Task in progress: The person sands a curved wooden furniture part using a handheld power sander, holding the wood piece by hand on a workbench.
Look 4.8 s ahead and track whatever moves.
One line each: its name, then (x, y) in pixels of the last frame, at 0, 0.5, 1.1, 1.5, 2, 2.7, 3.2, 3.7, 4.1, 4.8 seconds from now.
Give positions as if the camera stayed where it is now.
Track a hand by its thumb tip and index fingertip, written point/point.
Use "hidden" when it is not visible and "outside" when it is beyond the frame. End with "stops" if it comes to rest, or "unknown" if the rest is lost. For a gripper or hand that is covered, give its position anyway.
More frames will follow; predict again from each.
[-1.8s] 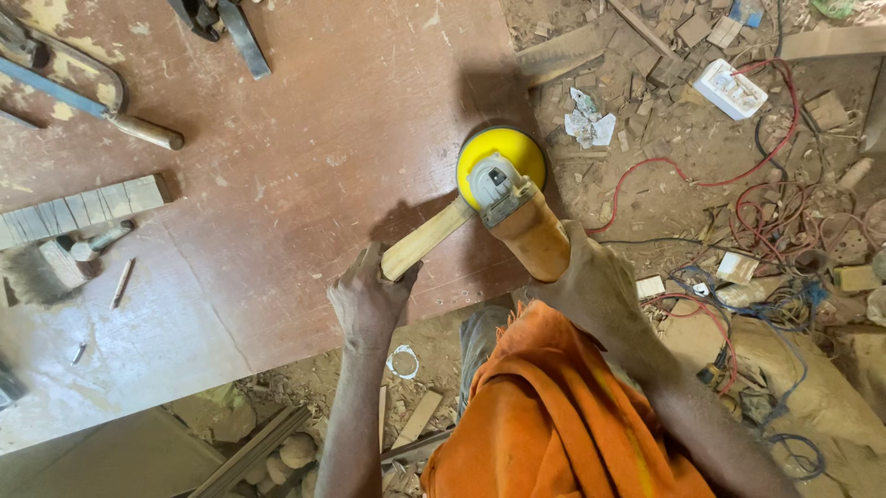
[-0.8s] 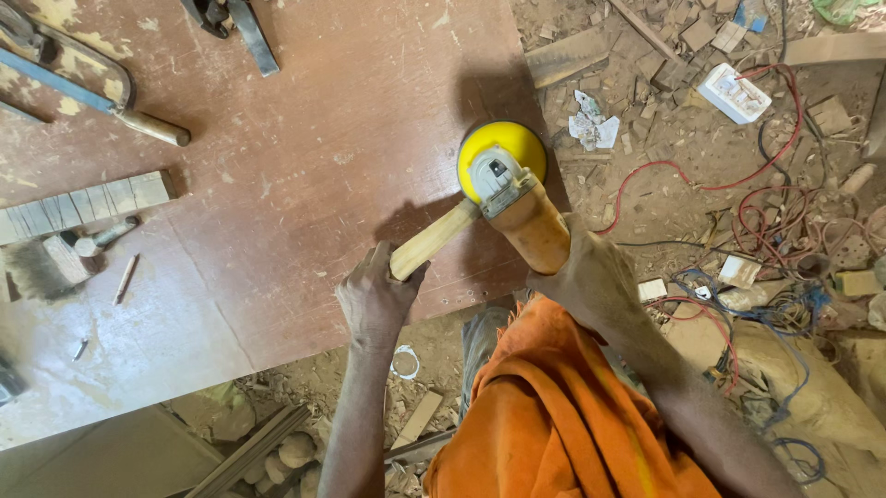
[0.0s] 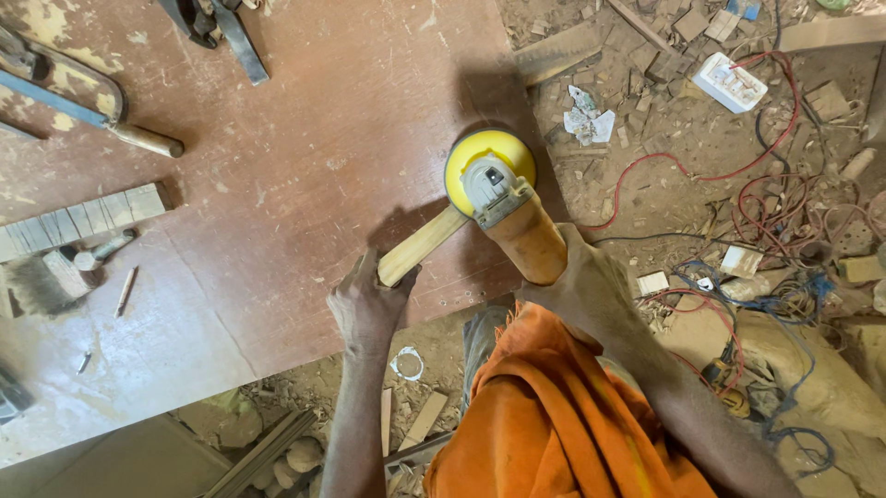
orange power sander with yellow disc: (516, 219) (506, 216) (537, 205) (522, 223) (514, 232) (539, 225) (629, 232) (696, 272) (711, 305) (617, 282)
curved wooden furniture part: (450, 221) (447, 224) (454, 216) (448, 220) (445, 225) (450, 221) (434, 232) (462, 194) (474, 195) (492, 200)
left hand: (417, 267)/(384, 257) (418, 267)/(387, 258) (417, 271)/(383, 258) (413, 266)/(382, 261) (416, 265)/(385, 260) (415, 266)/(382, 263) (396, 286)/(367, 285) (470, 249)/(445, 215) (477, 172)/(405, 131) (438, 196)/(410, 186)
right hand: (522, 287)/(551, 236) (514, 290)/(539, 237) (542, 267)/(579, 212) (527, 297)/(560, 239) (523, 297)/(549, 246) (543, 290)/(582, 240) (608, 282)/(650, 245) (660, 317)/(710, 287) (682, 348)/(729, 317) (608, 328)/(638, 287)

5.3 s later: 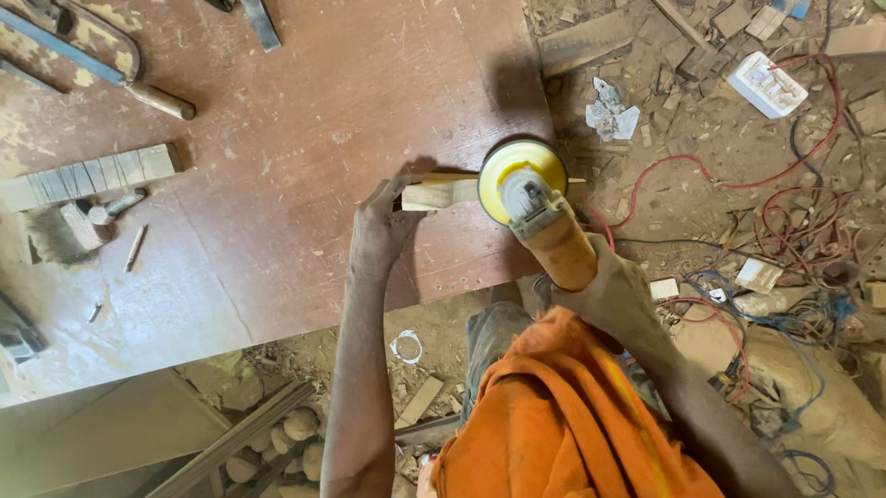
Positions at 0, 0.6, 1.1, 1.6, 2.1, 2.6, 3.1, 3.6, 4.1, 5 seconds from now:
orange power sander with yellow disc: (548, 232) (550, 233) (551, 232) (549, 234) (586, 239) (718, 292) (759, 309) (726, 291) (587, 252) (539, 208)
curved wooden furniture part: (468, 194) (471, 196) (469, 194) (470, 194) (481, 195) (467, 188) (451, 190) (438, 193) (455, 191) (450, 203)
left hand: (431, 209)/(419, 175) (424, 214)/(417, 181) (428, 213)/(418, 180) (428, 214)/(418, 182) (420, 216)/(413, 178) (411, 210)/(393, 183) (443, 211)/(397, 164) (438, 227)/(407, 190) (367, 196)/(357, 185) (382, 147)/(387, 157)
right hand: (552, 290)/(579, 239) (554, 291)/(581, 241) (553, 291)/(578, 243) (552, 291)/(578, 241) (580, 297)/(612, 253) (685, 334)/(724, 313) (723, 353)/(764, 333) (695, 341)/(727, 317) (586, 305)/(616, 262) (532, 257)/(560, 221)

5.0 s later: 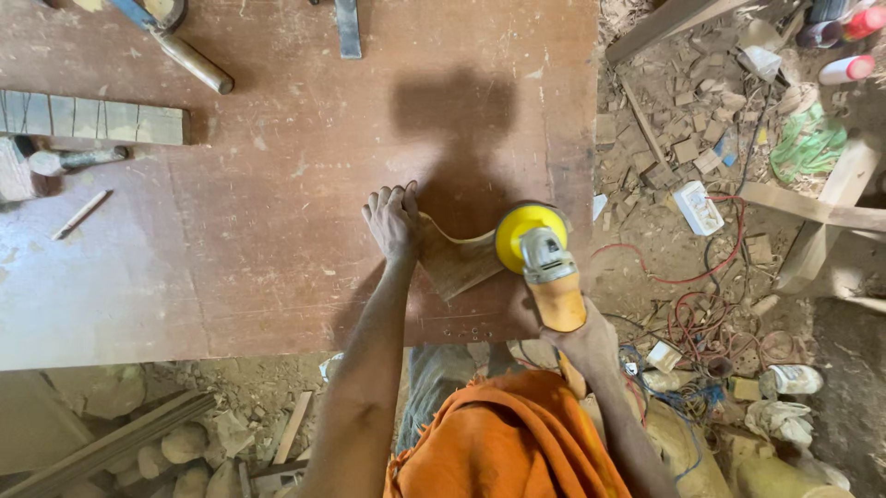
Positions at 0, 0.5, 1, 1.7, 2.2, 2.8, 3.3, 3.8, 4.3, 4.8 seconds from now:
orange power sander with yellow disc: (554, 288) (585, 291) (530, 315) (513, 315) (584, 288) (506, 326) (535, 298) (622, 284) (555, 308) (531, 320)
curved wooden furniture part: (468, 260) (473, 259) (469, 247) (484, 240) (486, 253) (487, 248) (465, 263) (481, 257) (472, 255) (468, 247)
right hand: (541, 332)/(568, 304) (574, 336)/(595, 309) (533, 363)/(550, 319) (521, 366)/(540, 328) (577, 332)/(594, 305) (521, 374)/(533, 333) (531, 349)/(559, 309) (607, 331)/(627, 306) (556, 352)/(577, 318) (531, 363)/(555, 322)

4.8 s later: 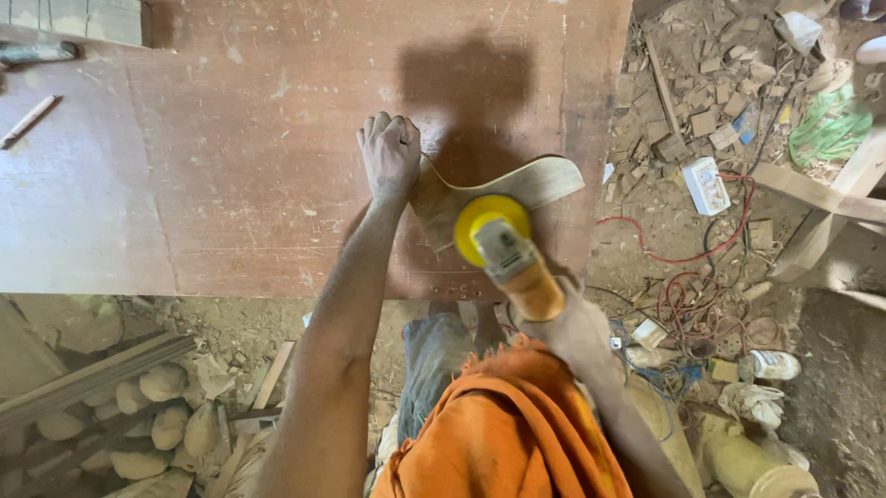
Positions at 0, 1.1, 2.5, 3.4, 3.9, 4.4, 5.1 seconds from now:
orange power sander with yellow disc: (523, 279) (585, 260) (612, 312) (551, 189) (558, 252) (561, 279) (545, 275)
curved wooden furniture part: (464, 196) (466, 209) (498, 145) (471, 134) (496, 142) stops
left hand: (407, 125)/(405, 139) (406, 124)/(404, 139) (434, 82)/(420, 79) (411, 93)/(407, 100) stops
right hand: (519, 323)/(549, 284) (573, 308)/(603, 270) (591, 355)/(613, 334) (538, 244)/(562, 214) (546, 298)/(574, 269) (554, 324)/(581, 293) (540, 324)/(565, 291)

